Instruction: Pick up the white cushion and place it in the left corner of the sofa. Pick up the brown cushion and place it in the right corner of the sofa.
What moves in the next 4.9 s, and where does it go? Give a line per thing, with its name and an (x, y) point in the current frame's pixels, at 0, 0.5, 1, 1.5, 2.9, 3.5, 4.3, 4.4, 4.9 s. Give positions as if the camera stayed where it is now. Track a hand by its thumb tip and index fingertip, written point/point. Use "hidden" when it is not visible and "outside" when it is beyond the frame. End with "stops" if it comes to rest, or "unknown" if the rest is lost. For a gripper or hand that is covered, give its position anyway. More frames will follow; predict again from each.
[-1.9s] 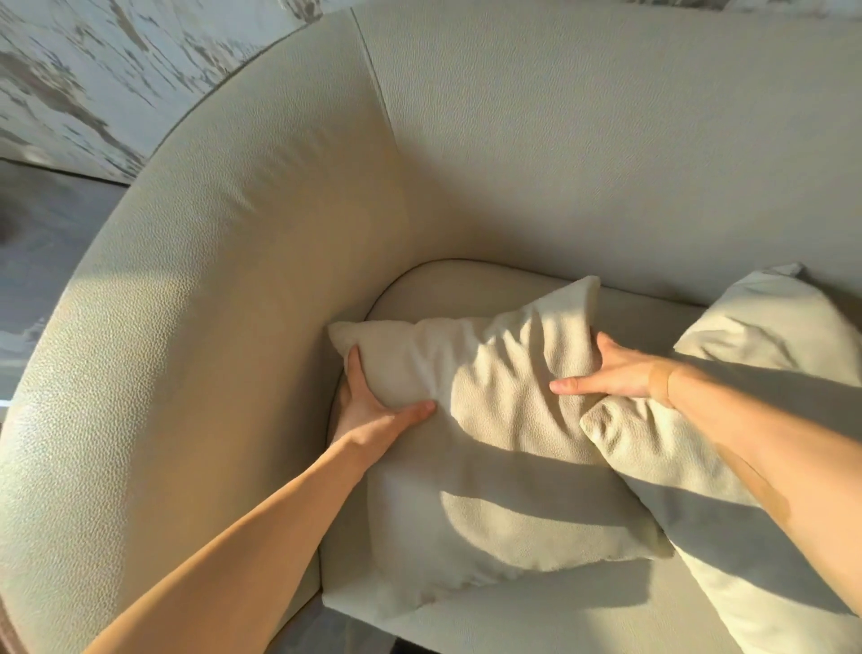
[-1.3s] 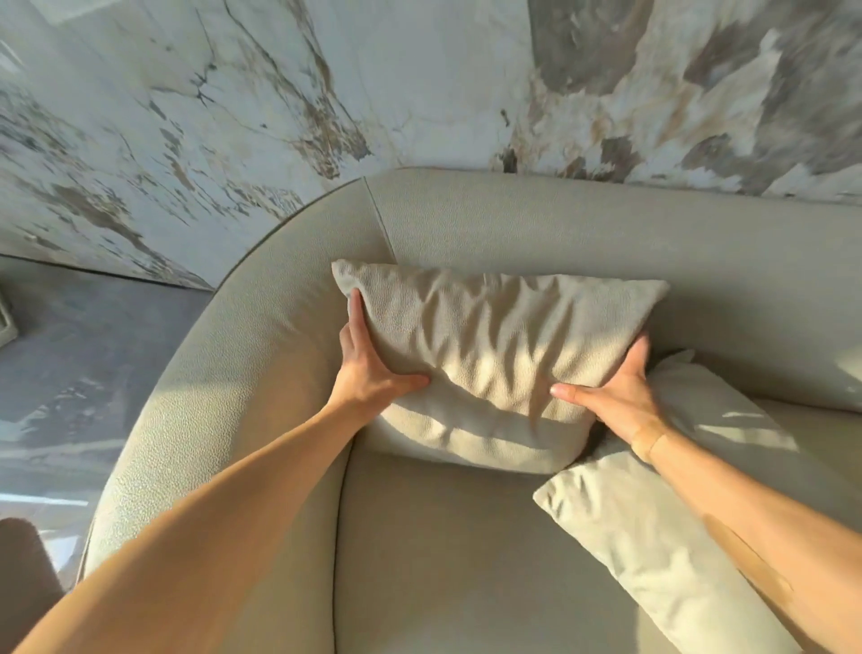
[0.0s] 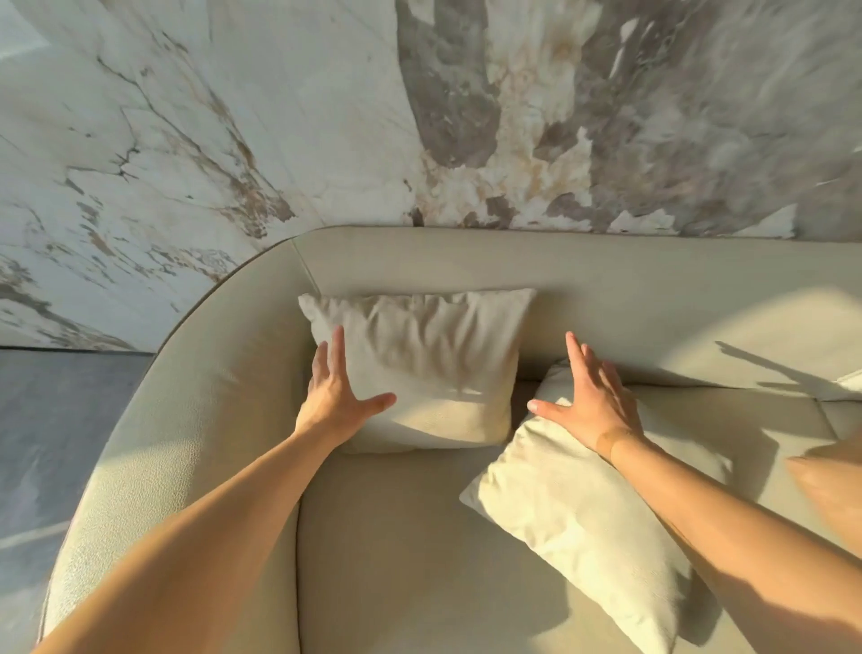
white cushion: (599, 499) (599, 499) (599, 499) (599, 499) (668, 371) (648, 375) stops
left hand: (396, 395)/(338, 322) (545, 448)/(466, 362) (652, 508)/(546, 453) (598, 499)/(511, 496) (643, 380)/(577, 318) (662, 383)/(597, 319) outside outside outside
right hand: (529, 401)/(573, 331) (720, 450)/(760, 367) (838, 468)/(830, 389) (678, 449)/(673, 398) (734, 389)/(751, 387) (782, 395)/(822, 357) outside outside outside

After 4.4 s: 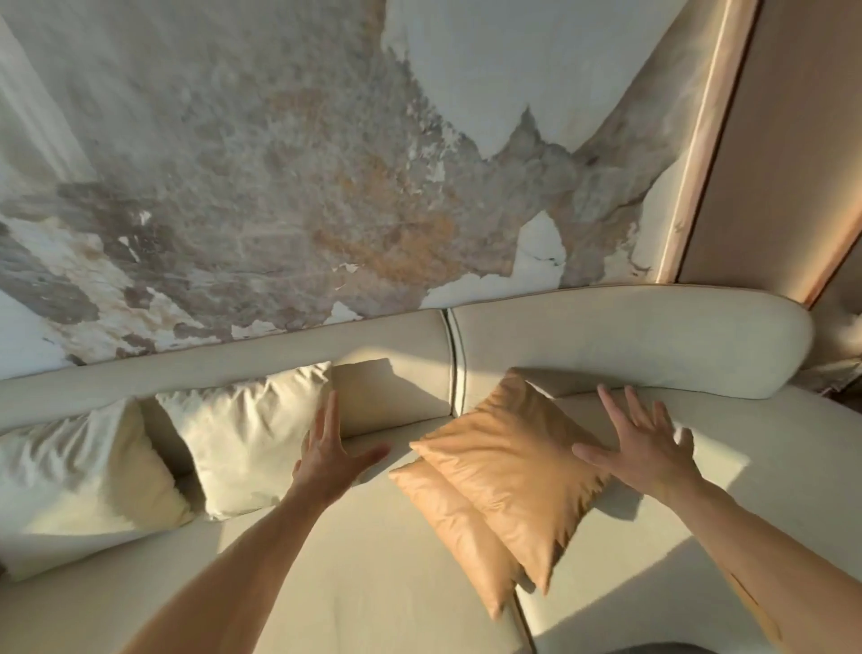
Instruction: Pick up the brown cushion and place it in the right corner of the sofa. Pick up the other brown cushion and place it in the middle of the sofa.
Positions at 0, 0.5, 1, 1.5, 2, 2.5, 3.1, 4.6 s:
brown leather cushion: (515, 472) (515, 472) (515, 472) (515, 472) (515, 472) (512, 486) (598, 400) (669, 389)
left hand: (390, 445)/(332, 388) (465, 438)/(405, 392) (478, 425)/(420, 393) (532, 451)/(466, 439) (509, 453)/(448, 457) (518, 450)/(456, 453) (641, 375)/(585, 347) (583, 403)/(543, 370)
right hand: (573, 443)/(605, 384) (613, 455)/(640, 399) (604, 410)/(619, 365) (647, 406)/(638, 369) (572, 415)/(567, 389) (552, 422)/(553, 398) (688, 366)/(687, 343) (646, 391)/(645, 368)

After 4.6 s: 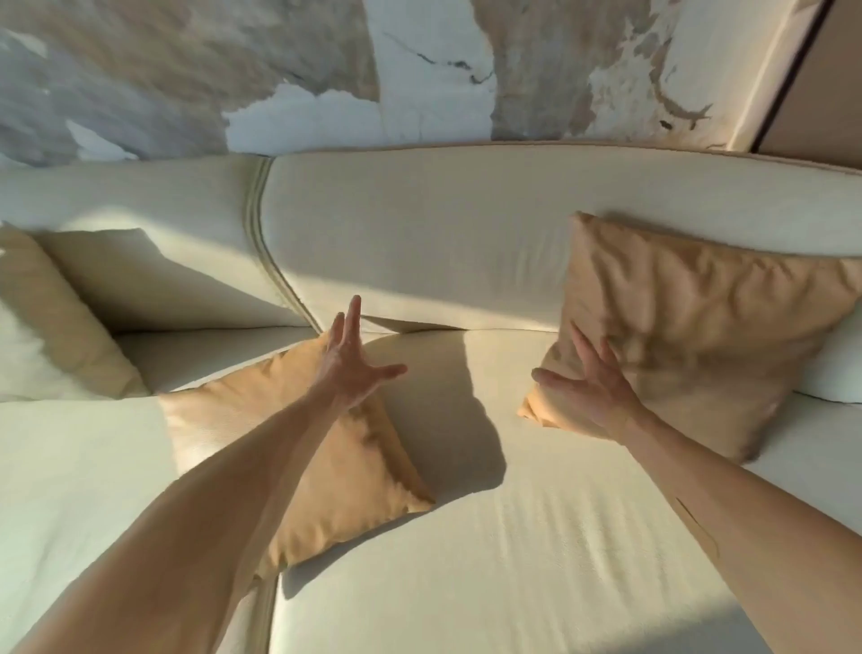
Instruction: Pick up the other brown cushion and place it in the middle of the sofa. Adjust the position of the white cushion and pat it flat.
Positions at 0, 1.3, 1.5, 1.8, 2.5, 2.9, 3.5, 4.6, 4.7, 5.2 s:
brown leather cushion: (303, 452) (287, 430) (289, 369) (305, 311) (333, 323) stops
left hand: (407, 368)/(354, 294) (212, 410)/(161, 372) (199, 368)/(134, 310) (203, 338)/(127, 267) (200, 316)/(131, 255) (77, 324)/outside unknown
right hand: (532, 371)/(567, 321) (307, 396)/(374, 358) (308, 358)/(371, 317) (313, 323)/(368, 296) (315, 313)/(385, 259) (207, 330)/(262, 216) outside unknown

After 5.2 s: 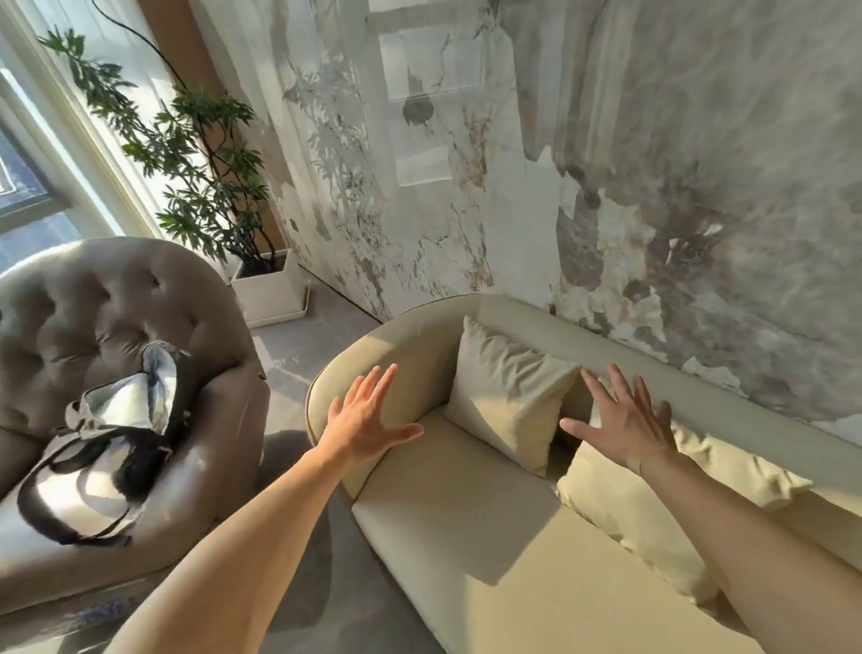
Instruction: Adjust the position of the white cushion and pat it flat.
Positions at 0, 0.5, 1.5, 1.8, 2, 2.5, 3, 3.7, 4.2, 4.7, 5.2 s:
white cushion: (505, 395) (505, 395) (505, 395) (522, 392) (522, 393) (512, 388) (503, 383) (494, 381) stops
left hand: (422, 427)/(394, 362) (453, 365)/(447, 317) (459, 386)/(454, 350) (469, 390)/(462, 358) (470, 389)/(468, 360) (465, 386)/(461, 360) (463, 378)/(456, 350) (453, 367)/(461, 332) (516, 410)/(528, 368) (583, 458)/(574, 402) (594, 478)/(580, 425)
right hand: (562, 416)/(587, 366) (554, 392)/(596, 364) (502, 412)/(548, 396) (511, 411)/(560, 408) (510, 412)/(553, 407) (502, 407)/(541, 408) (502, 410)/(543, 395) (482, 389)/(523, 380) (588, 459)/(641, 436) (691, 528)/(765, 509) (674, 530)/(759, 528)

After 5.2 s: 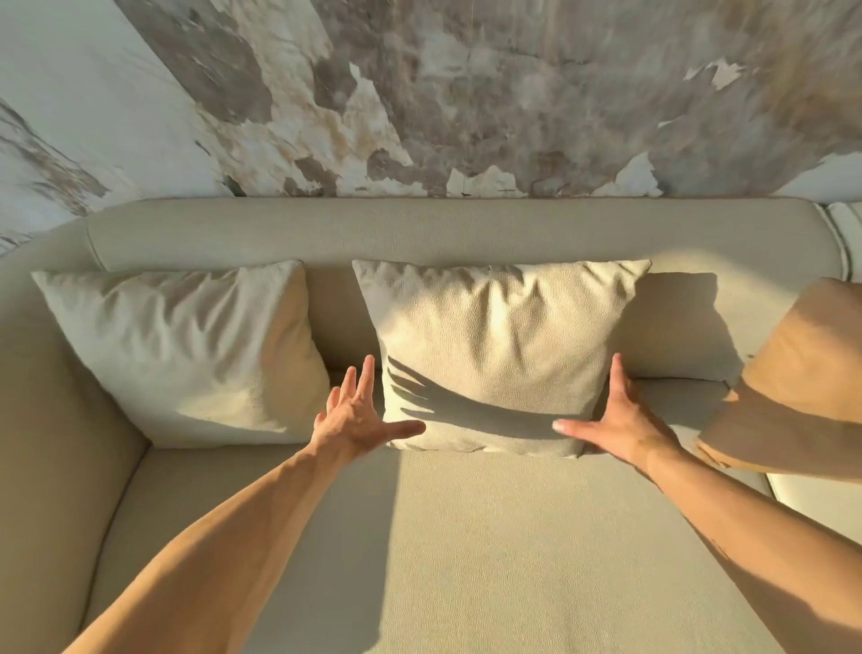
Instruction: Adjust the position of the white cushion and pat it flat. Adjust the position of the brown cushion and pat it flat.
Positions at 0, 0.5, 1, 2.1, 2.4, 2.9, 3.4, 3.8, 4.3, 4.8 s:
white cushion: (494, 356) (496, 346) (552, 353) (556, 356) (546, 364) stops
left hand: (426, 425)/(366, 352) (450, 403)/(400, 360) (506, 404)/(459, 364) (509, 400)/(442, 344) (506, 397)/(441, 324) (521, 426)/(442, 234) (651, 599)/(477, 204) outside unknown
right hand: (550, 424)/(619, 351) (547, 411)/(600, 377) (602, 413)/(651, 374) (605, 406)/(667, 369) (618, 412)/(668, 348) (764, 473)/(819, 320) outside unknown

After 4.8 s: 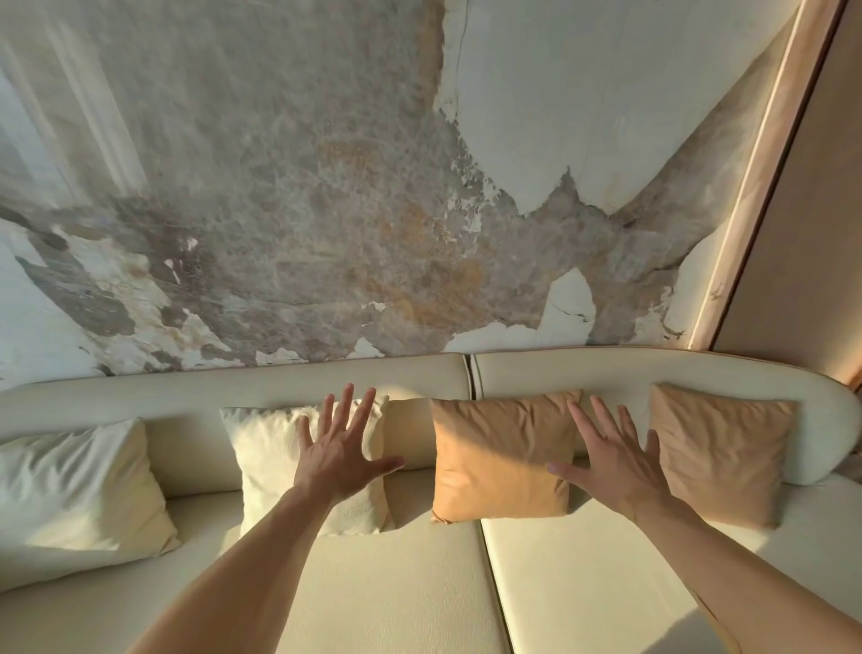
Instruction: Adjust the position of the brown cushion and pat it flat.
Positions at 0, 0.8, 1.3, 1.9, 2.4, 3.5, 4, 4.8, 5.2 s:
brown leather cushion: (505, 456) (505, 456) (505, 456) (507, 442) (536, 446) (528, 455) stops
left hand: (406, 457)/(369, 384) (531, 449)/(465, 403) (479, 482)/(436, 444) (487, 478)/(452, 456) (508, 477)/(472, 451) (505, 462)/(463, 423) (535, 469)/(497, 415) (599, 428)/(544, 374) (710, 410)/(651, 357)
right hand: (546, 460)/(574, 397) (625, 441)/(628, 393) (553, 472)/(574, 420) (546, 469)/(568, 437) (566, 474)/(586, 444) (575, 456)/(594, 410) (599, 477)/(600, 430) (678, 411)/(672, 361) (826, 397)/(813, 354)

